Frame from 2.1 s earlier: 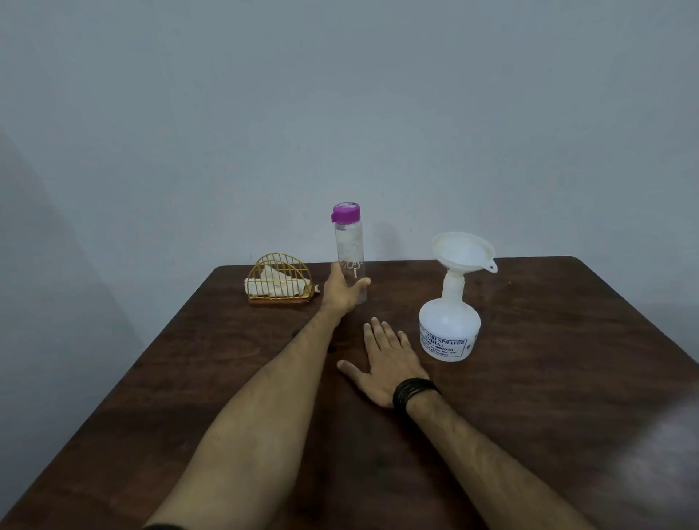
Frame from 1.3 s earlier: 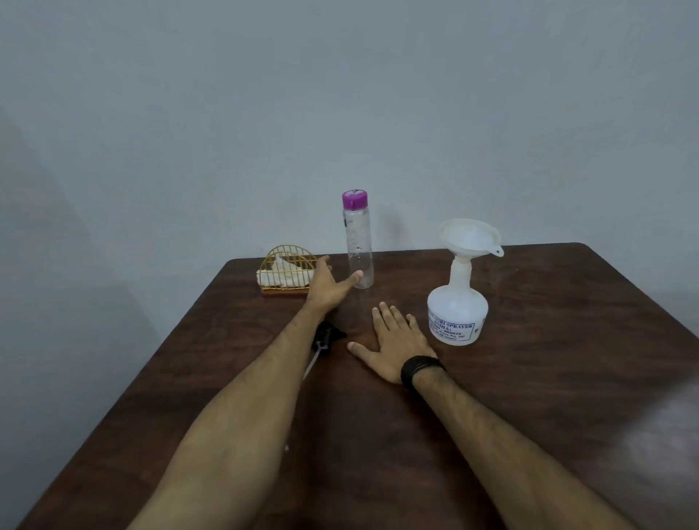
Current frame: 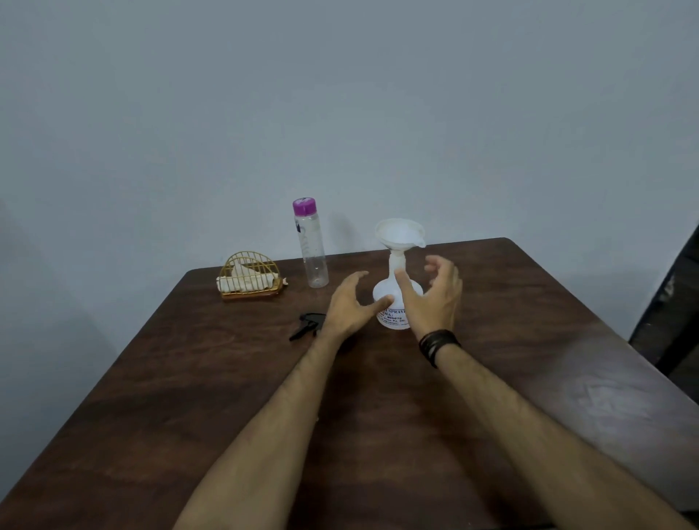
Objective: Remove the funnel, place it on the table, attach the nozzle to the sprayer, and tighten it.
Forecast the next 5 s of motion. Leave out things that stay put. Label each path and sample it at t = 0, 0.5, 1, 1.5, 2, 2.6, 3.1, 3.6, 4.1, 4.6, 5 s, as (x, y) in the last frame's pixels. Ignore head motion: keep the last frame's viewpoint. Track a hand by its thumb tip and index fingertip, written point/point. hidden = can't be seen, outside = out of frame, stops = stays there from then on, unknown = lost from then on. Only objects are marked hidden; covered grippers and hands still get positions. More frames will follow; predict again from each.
white plastic funnel: (400, 236) (398, 221) (451, 267) (433, 275) (433, 266) stops
white spray bottle body: (394, 297) (395, 299) (398, 294) (398, 293) (399, 293) (391, 298) (383, 311) stops
black spray nozzle with tube: (310, 323) (310, 323) (310, 323) (310, 323) (310, 323) (310, 323) (332, 321) (325, 185) (343, 132) (354, 128) (386, 191)
left hand: (392, 298)/(367, 273) (400, 295)/(384, 279) (399, 292)/(389, 274) (395, 290)/(384, 273) (392, 289)/(383, 274) (386, 296)/(376, 278) (336, 327)/(319, 317) (323, 199)/(315, 199) (333, 159)/(337, 159) (341, 161)/(345, 163) (376, 222)/(372, 213)
right hand: (401, 270)/(423, 261) (392, 237)/(398, 234) (454, 253)/(458, 254) (431, 267)/(440, 276) (429, 266)/(447, 254) (383, 296)/(393, 279) (374, 311)/(390, 290) (386, 296)/(394, 275) (383, 253)/(384, 245) (382, 250)/(382, 245) (376, 269)/(380, 259)

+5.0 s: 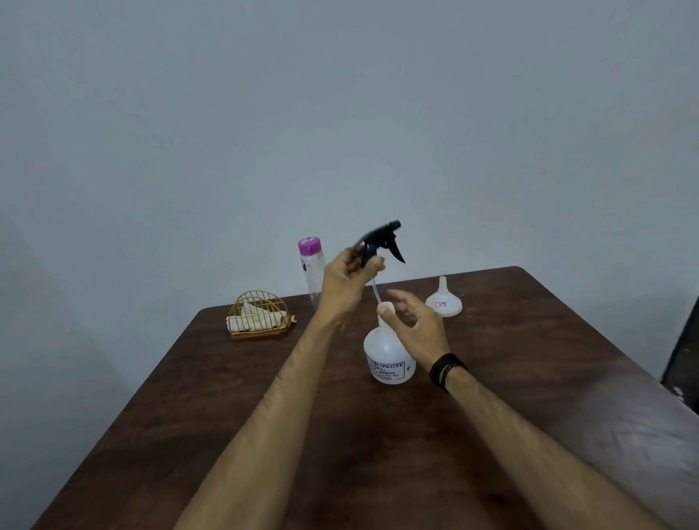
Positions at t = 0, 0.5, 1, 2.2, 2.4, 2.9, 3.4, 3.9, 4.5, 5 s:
white spray bottle body: (389, 351) (388, 350) (387, 350) (389, 352) (391, 352) (390, 352) (388, 354) (380, 352) (390, 380) (430, 395)
black spray nozzle with tube: (379, 239) (389, 283) (389, 285) (390, 294) (390, 295) (388, 294) (384, 299) (371, 296) (372, 297) (368, 333)
left hand: (377, 261)/(374, 253) (399, 303)/(386, 299) (399, 305)/(385, 298) (383, 307)/(392, 299) (392, 309)/(393, 301) (391, 306)/(389, 301) (386, 314)/(392, 315) (402, 370)/(372, 332) (400, 396)/(397, 355) (441, 392)/(437, 386)
right hand: (381, 308)/(384, 297) (379, 332)/(381, 323) (378, 332)/(384, 321) (380, 330)/(389, 324) (379, 329)/(385, 315) (381, 327)/(382, 321) (380, 333)/(384, 330) (370, 328)/(391, 334) (352, 329)/(351, 321) (355, 344)/(363, 359)

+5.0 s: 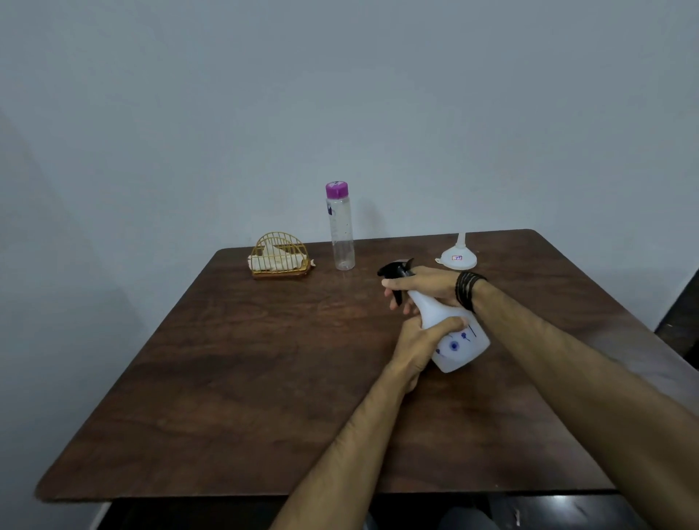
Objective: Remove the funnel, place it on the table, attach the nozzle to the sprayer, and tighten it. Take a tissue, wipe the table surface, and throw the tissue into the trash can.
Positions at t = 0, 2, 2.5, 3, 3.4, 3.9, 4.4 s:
white spray bottle body: (450, 331) hidden (470, 341) (287, 324) (218, 325) (208, 333) (208, 333)
black spray nozzle with tube: (396, 272) hidden (408, 276) (238, 268) (177, 279) (171, 279) (171, 279)

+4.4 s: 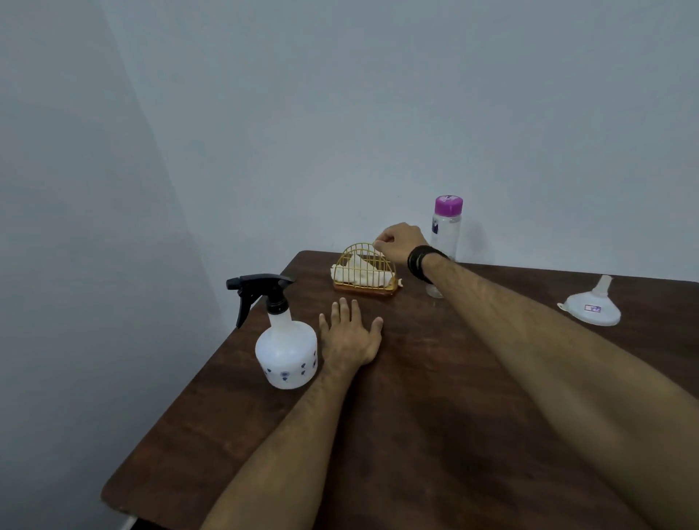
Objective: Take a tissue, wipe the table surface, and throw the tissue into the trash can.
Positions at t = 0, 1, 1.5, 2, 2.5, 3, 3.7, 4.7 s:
white tissue: hidden (362, 259) (360, 244) (384, 215) (394, 257) (415, 307) (455, 362) (444, 370)
left hand: (379, 316)/(351, 299) (376, 306)/(349, 291) (376, 306)/(349, 291) (377, 305)/(349, 289) (362, 276)/(358, 276) (394, 304)/(394, 310) (442, 365)/(438, 340) (410, 356)/(407, 330)
right hand: (377, 243)/(376, 246) (360, 254)/(362, 253) (357, 222)/(360, 224) (384, 177)/(386, 177) (378, 215)/(379, 214) (414, 267)/(414, 268) (462, 349)/(456, 326) (437, 374)/(424, 348)

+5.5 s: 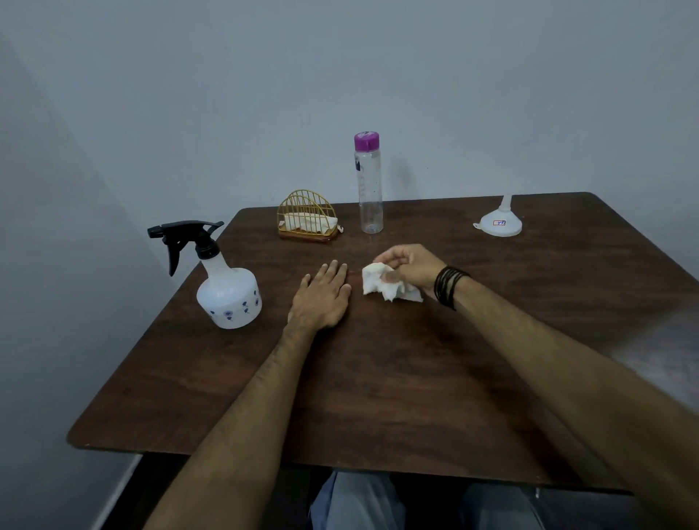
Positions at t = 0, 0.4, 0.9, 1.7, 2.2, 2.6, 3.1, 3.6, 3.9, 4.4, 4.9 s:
white tissue: (388, 283) (376, 277) (402, 304) (410, 296) (401, 309) (391, 268) (336, 278) (420, 257) (394, 300) (413, 293) (408, 264)
left hand: (347, 283)/(343, 262) (346, 283)/(342, 261) (346, 283)/(342, 262) (347, 283)/(342, 263) (347, 283)/(342, 263) (339, 281)/(330, 262) (330, 280)/(321, 260) stops
right hand: (383, 281)/(376, 271) (377, 273)/(378, 271) (387, 292)/(378, 289) (411, 286)/(403, 286) (393, 306)/(389, 303) (390, 264)/(384, 262) (334, 277)/(328, 276) (422, 254)/(415, 255) (395, 296)/(384, 295) (418, 290)/(413, 291) (415, 264)/(410, 268)

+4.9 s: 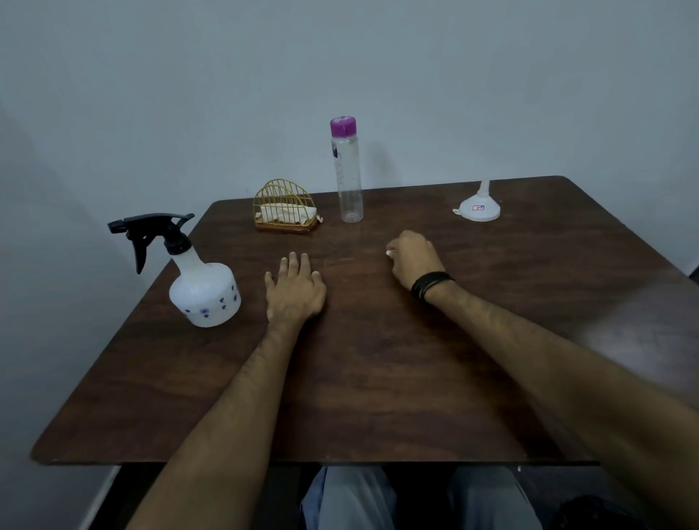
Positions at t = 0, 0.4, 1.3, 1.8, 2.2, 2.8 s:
white tissue: (390, 252) (348, 233) (435, 301) (559, 278) outside outside
left hand: (315, 270)/(302, 253) (315, 270)/(301, 251) (359, 284)/(325, 265) (449, 302)/(419, 273) outside outside
right hand: (396, 252)/(392, 256) (350, 232)/(345, 230) (431, 294)/(419, 291) (569, 273)/(556, 265) outside outside

